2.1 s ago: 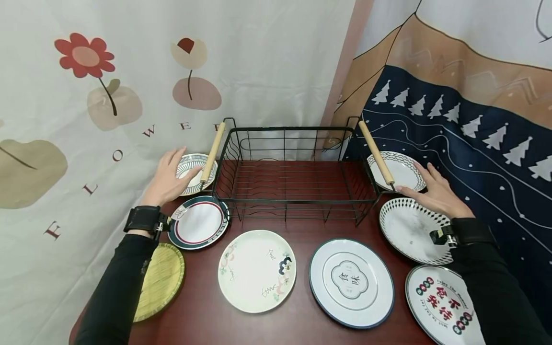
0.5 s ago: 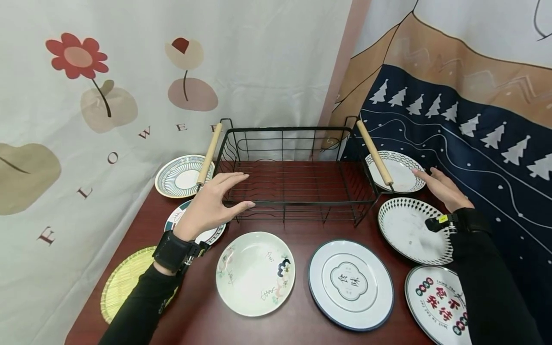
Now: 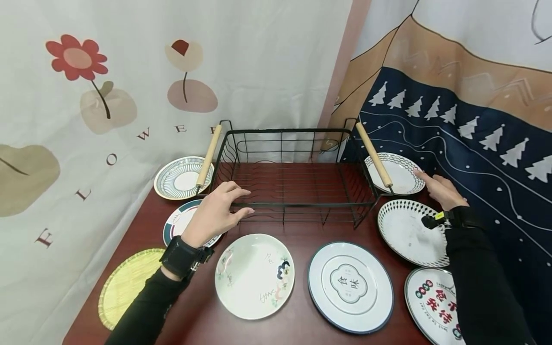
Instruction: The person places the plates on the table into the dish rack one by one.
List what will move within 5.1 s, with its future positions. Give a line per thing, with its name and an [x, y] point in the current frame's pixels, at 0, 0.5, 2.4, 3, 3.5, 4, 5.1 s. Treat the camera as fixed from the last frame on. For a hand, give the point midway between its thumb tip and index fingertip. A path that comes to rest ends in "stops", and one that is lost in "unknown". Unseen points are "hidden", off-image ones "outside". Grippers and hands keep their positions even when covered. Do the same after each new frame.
white plate with black wavy-line rim: [394, 173] [395, 173] [396, 173] [404, 170] [413, 165] hidden [421, 133]
right hand: [434, 173] [429, 177] [421, 190] [433, 184] [442, 178] unknown

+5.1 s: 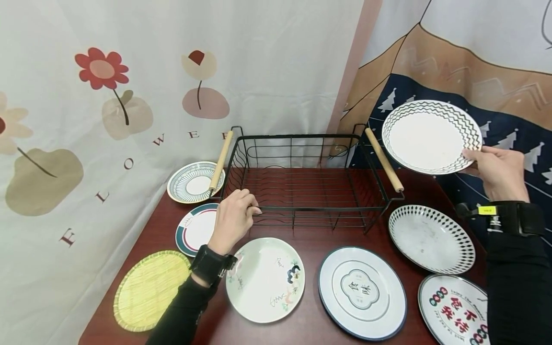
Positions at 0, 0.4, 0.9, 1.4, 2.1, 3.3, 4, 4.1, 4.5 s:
white plate with black wavy-line rim: [431, 137] [424, 135] [414, 137] [407, 135] [388, 136] [364, 133] [345, 133] [344, 133] [337, 131]
right hand: [469, 146] [464, 143] [454, 141] [446, 138] [427, 134] [404, 129] [385, 126] [384, 125] [376, 122]

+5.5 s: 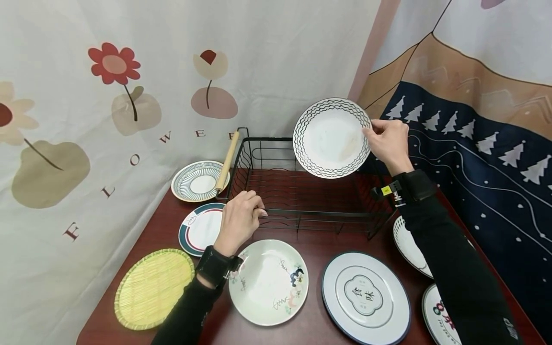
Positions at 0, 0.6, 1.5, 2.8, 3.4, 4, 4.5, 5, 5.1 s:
white plate with black wavy-line rim: [333, 138] [323, 139] [308, 141] [286, 142] [280, 146] [276, 147] [274, 151] stops
right hand: [369, 123] [355, 118] [330, 116] [297, 118] [288, 124] [280, 125] [278, 129] stops

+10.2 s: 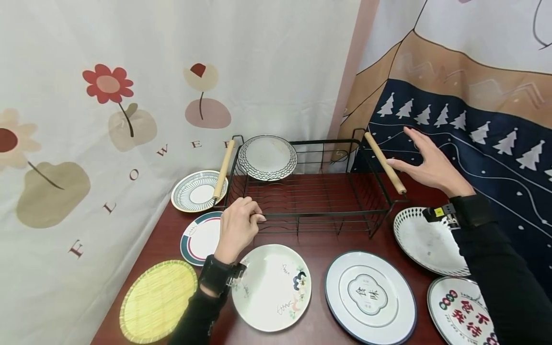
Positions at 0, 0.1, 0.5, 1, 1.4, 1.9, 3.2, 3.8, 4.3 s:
white plate with black dotted rim: [436, 241] [436, 241] [436, 241] [436, 241] [436, 241] [436, 241] [436, 242] [436, 237] [428, 224]
right hand: [403, 143] [407, 146] [423, 159] [424, 177] [421, 194] [421, 211] [429, 221] [432, 212] [445, 201]

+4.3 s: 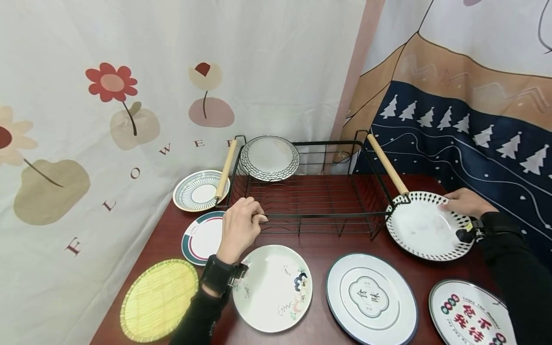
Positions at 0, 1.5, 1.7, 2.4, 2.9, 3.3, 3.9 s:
white plate with black dotted rim: [430, 226] [431, 185] [435, 179] [447, 153] [447, 140] [442, 130] [426, 120]
right hand: [447, 204] [472, 172] [477, 167] [496, 140] [498, 123] [492, 110] [474, 94]

